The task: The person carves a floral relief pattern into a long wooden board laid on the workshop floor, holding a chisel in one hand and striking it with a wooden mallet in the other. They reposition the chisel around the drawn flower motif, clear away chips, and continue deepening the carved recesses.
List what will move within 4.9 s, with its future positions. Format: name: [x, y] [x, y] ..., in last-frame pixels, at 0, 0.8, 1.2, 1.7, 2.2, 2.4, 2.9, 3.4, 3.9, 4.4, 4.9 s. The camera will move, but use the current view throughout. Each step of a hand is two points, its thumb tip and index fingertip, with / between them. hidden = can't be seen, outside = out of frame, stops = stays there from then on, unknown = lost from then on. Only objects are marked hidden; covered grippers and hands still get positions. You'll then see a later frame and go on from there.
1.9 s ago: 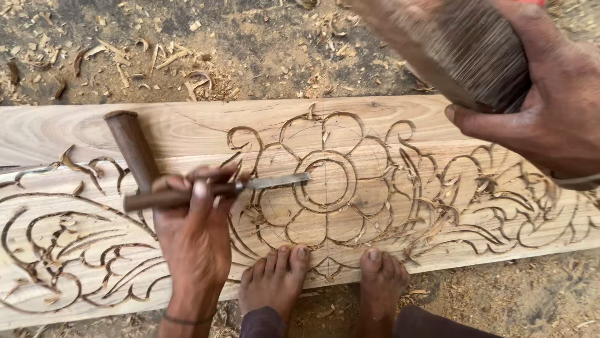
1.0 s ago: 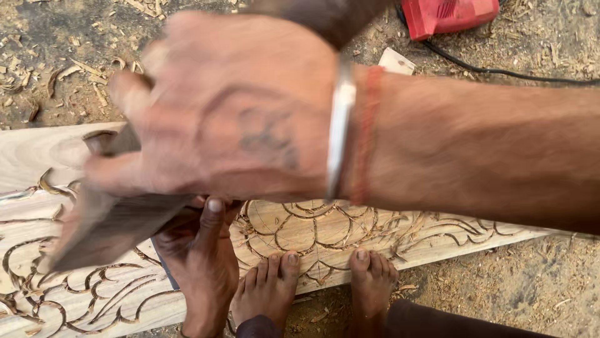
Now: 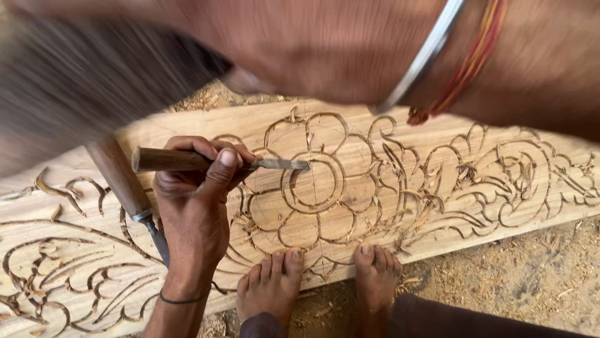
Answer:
slim chisel with dark wooden handle: [214, 162] [222, 150] [229, 139] [245, 130] [253, 116] [258, 112] [273, 100] [288, 94] [302, 91] [313, 89] [292, 73]
wooden block mallet: [98, 84] [116, 33] [175, 60] [200, 36] hidden hidden hidden outside [291, 11] [305, 14] [441, 35]
left hand: [231, 158]/[219, 157] [237, 141]/[229, 141] [240, 128]/[232, 126] [257, 121]/[250, 119] [272, 118]/[264, 111] [276, 116]/[269, 112] [297, 105]/[286, 100] [308, 100]/[302, 95] [317, 92]/[311, 87] [328, 88]/[323, 80] [305, 76]/[304, 52]
right hand: [363, 255]/[364, 248] [359, 255]/[362, 249] [351, 257]/[355, 252] [352, 258]/[355, 252] [353, 258]/[358, 255] [352, 254]/[353, 252] [351, 253]/[355, 251] [348, 257]/[353, 255] [347, 256]/[355, 257] [344, 256]/[346, 254] [348, 256]/[354, 256]

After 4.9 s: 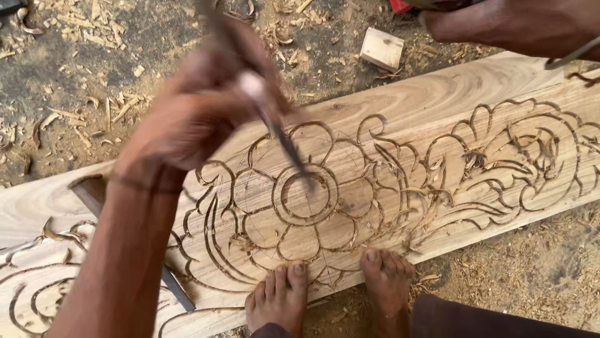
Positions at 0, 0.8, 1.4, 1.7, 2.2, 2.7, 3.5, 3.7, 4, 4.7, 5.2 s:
slim chisel with dark wooden handle: [255, 94] [237, 126] [239, 112] [246, 111] [269, 110] [276, 99] [304, 98] [309, 97] [307, 99] [314, 102] [296, 129]
wooden block mallet: [441, 4] [381, 12] [122, 4] [181, 18] hidden hidden hidden hidden hidden [340, 15] [426, 23]
left hand: [269, 96]/[264, 70] [240, 100]/[246, 110] [232, 80]/[243, 109] [241, 75]/[252, 106] [273, 76]/[278, 95] [285, 65]/[288, 85] [324, 58]/[320, 89] [326, 56]/[321, 90] [323, 60]/[319, 90] [335, 70]/[330, 95] [292, 78]/[292, 119]

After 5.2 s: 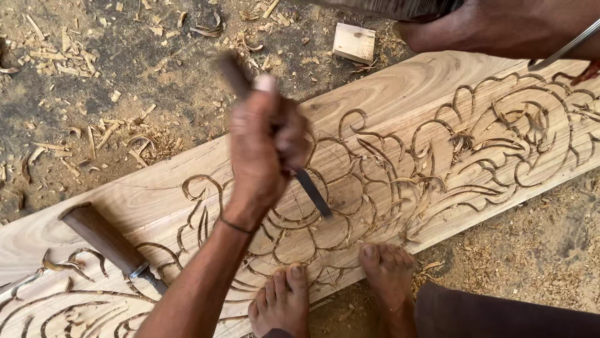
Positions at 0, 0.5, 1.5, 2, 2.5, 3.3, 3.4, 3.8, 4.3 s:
slim chisel with dark wooden handle: [275, 134] [244, 144] [257, 131] [265, 124] [285, 116] [286, 113] [285, 110] [301, 110] [310, 116]
wooden block mallet: [403, 8] [361, 91] [410, 141] [405, 153] [411, 157] [412, 156] [416, 139] outside [482, 16]
left hand: [262, 84]/[270, 125] [240, 118]/[250, 133] unknown
right hand: [373, 246]/[375, 247] [405, 126]/[382, 76] [432, 181]/[439, 126] [410, 195]/[419, 147] [408, 194]/[425, 149] [415, 195]/[426, 140] [426, 187]/[426, 118] [435, 69]/outside [431, 87]/[413, 1]

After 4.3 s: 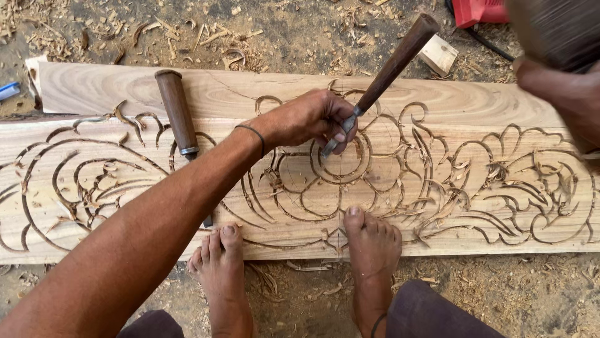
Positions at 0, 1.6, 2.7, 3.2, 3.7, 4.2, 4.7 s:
slim chisel with dark wooden handle: [377, 88] [395, 116] [377, 89] [370, 87] [382, 95] [379, 103] [364, 80]
wooden block mallet: [558, 33] [563, 95] [544, 101] [532, 90] [571, 57] [588, 69] [539, 84]
left hand: [342, 133]/[348, 141] [346, 147]/[349, 154] [343, 131]/[346, 141] [343, 133]/[346, 137] [343, 135]/[349, 144] [342, 140]/[348, 149] [343, 127]/[345, 134]
right hand: [494, 85]/[510, 6] [537, 146]/[527, 136] [510, 165]/[578, 101] [499, 145]/[566, 73] [509, 103]/[530, 57] [506, 121]/[551, 40] [503, 140]/[573, 57]

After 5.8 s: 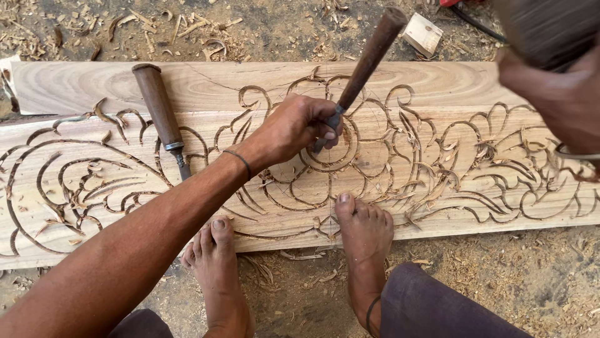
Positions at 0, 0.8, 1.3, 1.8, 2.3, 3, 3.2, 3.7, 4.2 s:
slim chisel with dark wooden handle: [354, 84] [335, 78] [344, 86] [350, 89] [328, 78] [332, 83] [339, 88] [344, 100] [321, 89]
wooden block mallet: [548, 33] [519, 59] [539, 52] [491, 44] [556, 56] [563, 50] [452, 42] [570, 44] [526, 57]
left hand: [332, 131]/[332, 138] [327, 129]/[327, 136] [332, 130]/[332, 136] [333, 138]/[333, 141] [327, 130]/[329, 137] [330, 132]/[326, 139] [333, 135]/[331, 141] [333, 143]/[330, 147] [327, 135]/[328, 138]
right hand: [488, 78]/[505, 45] [489, 107]/[560, 11] [483, 93]/outside [493, 94]/[528, 27] [494, 92]/[580, 3] [501, 78]/[553, 38] [483, 88]/[521, 27] [477, 98]/[512, 9] [493, 101]/[563, 3]

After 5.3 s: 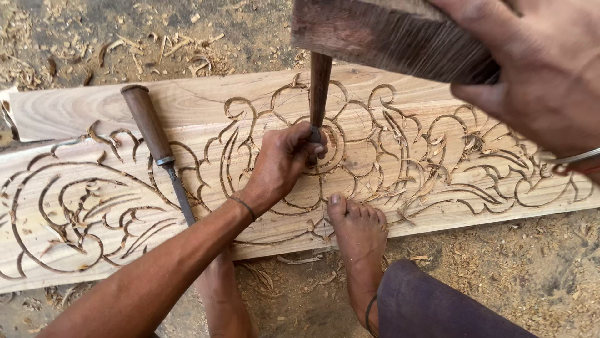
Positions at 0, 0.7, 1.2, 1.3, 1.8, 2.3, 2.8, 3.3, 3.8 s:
slim chisel with dark wooden handle: [318, 101] [300, 98] [304, 102] [305, 103] [309, 114] [281, 107] [262, 109] [266, 114] [275, 113]
wooden block mallet: [403, 39] [472, 50] [486, 43] [475, 39] [402, 40] [495, 19] [415, 39] [370, 44] [285, 39]
left hand: [319, 143]/[321, 146] [316, 140]/[320, 138] [321, 141]/[322, 139] [322, 142]/[323, 140] [319, 150]/[322, 145] [311, 144]/[312, 132] [304, 134]/[302, 125] [307, 143]/[306, 134] [311, 143]/[313, 136]
right hand: [452, 88]/[460, 12] [461, 95]/outside [451, 89]/[489, 12] [449, 94]/[471, 16] [437, 94]/[423, 18] [344, 197]/[346, 156] [450, 110]/[441, 7] [425, 119]/[402, 13] [342, 180]/[341, 143]

